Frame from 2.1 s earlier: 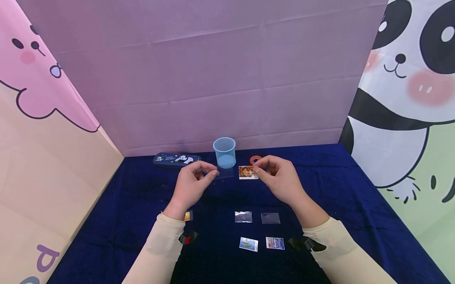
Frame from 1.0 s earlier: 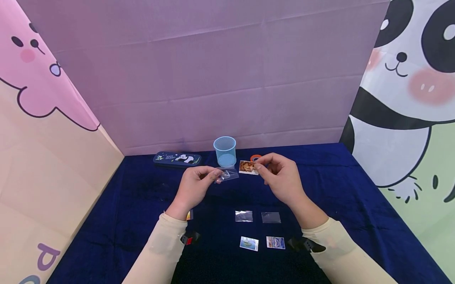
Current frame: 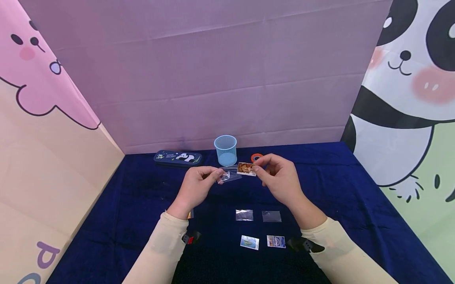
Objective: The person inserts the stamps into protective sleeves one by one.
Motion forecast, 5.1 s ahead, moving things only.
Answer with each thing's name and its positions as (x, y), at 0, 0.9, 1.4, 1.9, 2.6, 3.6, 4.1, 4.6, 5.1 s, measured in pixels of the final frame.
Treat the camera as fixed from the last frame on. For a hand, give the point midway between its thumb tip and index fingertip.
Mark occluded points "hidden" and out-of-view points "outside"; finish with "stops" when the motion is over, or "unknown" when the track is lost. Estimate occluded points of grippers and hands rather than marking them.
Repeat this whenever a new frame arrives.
brown and orange picture stamp: (247, 169) (246, 173) (245, 175) (242, 177) (239, 174) (237, 178) (236, 179) (236, 181) (238, 178)
right hand: (262, 166) (260, 170) (259, 170) (257, 172) (257, 171) (255, 175) (254, 178) (253, 179) (256, 176)

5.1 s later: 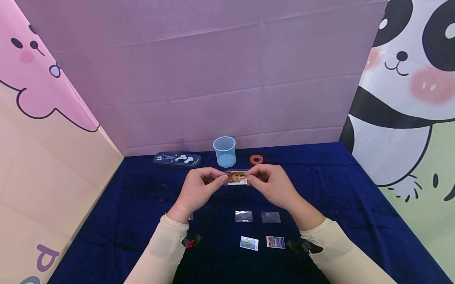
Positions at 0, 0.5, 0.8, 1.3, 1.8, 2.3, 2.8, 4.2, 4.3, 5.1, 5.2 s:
brown and orange picture stamp: (237, 178) (235, 178) (237, 179) (236, 178) (234, 177) (234, 178) (224, 180) (219, 210) stops
clear plastic stamp sleeve: (235, 178) (235, 177) (237, 179) (236, 177) (234, 176) (234, 177) (226, 180) (220, 210) stops
left hand: (235, 177) (235, 176) (236, 177) (235, 176) (233, 175) (233, 176) (225, 179) (222, 205) stops
right hand: (254, 177) (254, 176) (255, 178) (255, 176) (255, 174) (254, 176) (257, 185) (256, 234) (256, 234) (258, 238) (258, 239)

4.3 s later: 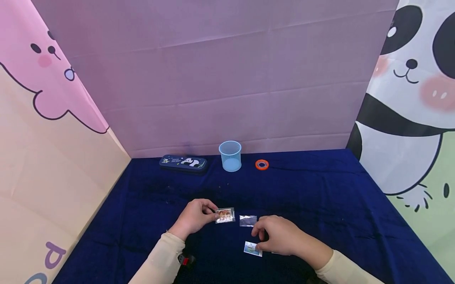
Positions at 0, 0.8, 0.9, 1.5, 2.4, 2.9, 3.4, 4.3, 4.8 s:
blue and green picture stamp: (253, 248) (254, 247) (254, 247) (253, 248) (280, 221) (302, 196) (301, 196) stops
left hand: (227, 210) (226, 212) (226, 212) (226, 212) (236, 203) (255, 209) (261, 215) (259, 219) (260, 214)
right hand: (262, 240) (263, 244) (264, 244) (262, 241) (289, 217) (310, 192) (311, 194) (310, 197) (309, 197)

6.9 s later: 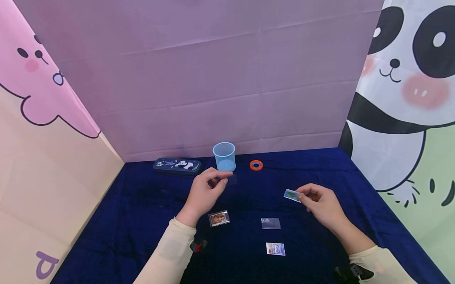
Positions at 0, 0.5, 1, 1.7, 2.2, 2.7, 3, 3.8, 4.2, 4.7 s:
blue and green picture stamp: (293, 196) (287, 178) (272, 169) (254, 169) (254, 169) (252, 172) stops
clear plastic stamp sleeve: (230, 180) (231, 177) (231, 172) (231, 173) (234, 175) stops
left hand: (238, 177) (237, 174) (235, 168) (235, 172) (237, 174) (238, 174) (238, 174) stops
right hand: (302, 192) (296, 173) (282, 164) (267, 165) (267, 166) (264, 169) stops

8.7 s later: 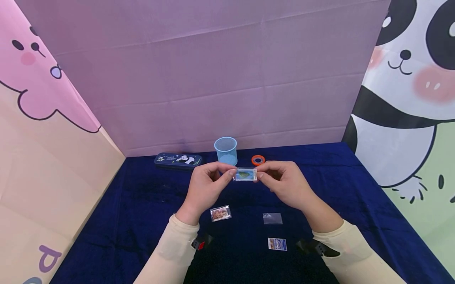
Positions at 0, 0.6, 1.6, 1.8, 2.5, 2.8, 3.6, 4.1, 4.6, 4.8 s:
blue and green picture stamp: (245, 175) (245, 176) (247, 180) (247, 177) (246, 179) (248, 181) (250, 188) (251, 192) (251, 200) (250, 202)
clear plastic stamp sleeve: (244, 175) (244, 176) (247, 180) (247, 177) (246, 179) (248, 181) (250, 188) (252, 192) (252, 200) (251, 202)
left hand: (244, 170) (245, 170) (248, 173) (248, 172) (248, 174) (249, 176) (251, 182) (253, 187) (253, 193) (253, 196)
right hand: (264, 173) (263, 176) (266, 178) (269, 178) (287, 198) (289, 208) (287, 221) (286, 230) (285, 234) (286, 235)

